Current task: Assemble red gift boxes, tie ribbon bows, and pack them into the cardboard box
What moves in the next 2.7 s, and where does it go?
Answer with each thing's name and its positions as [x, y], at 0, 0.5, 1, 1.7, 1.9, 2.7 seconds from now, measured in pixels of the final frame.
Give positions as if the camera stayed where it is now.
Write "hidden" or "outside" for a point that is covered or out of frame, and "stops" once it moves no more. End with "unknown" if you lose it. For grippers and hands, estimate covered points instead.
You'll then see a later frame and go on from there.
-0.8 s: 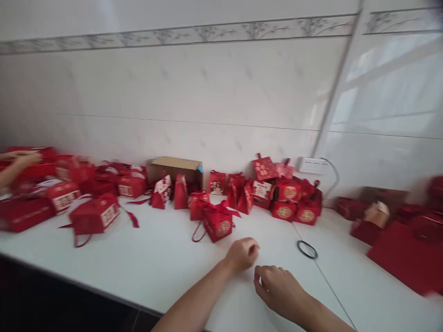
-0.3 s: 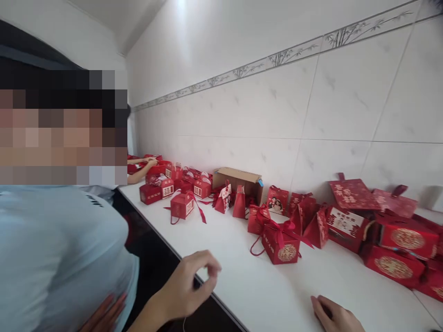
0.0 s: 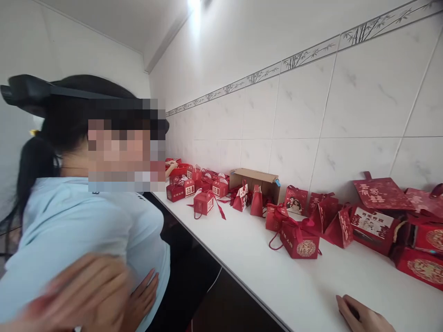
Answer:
red gift box with gold round emblem and ribbon bow: [300, 240] [300, 240] [297, 236] [306, 248] [313, 250] [318, 253]

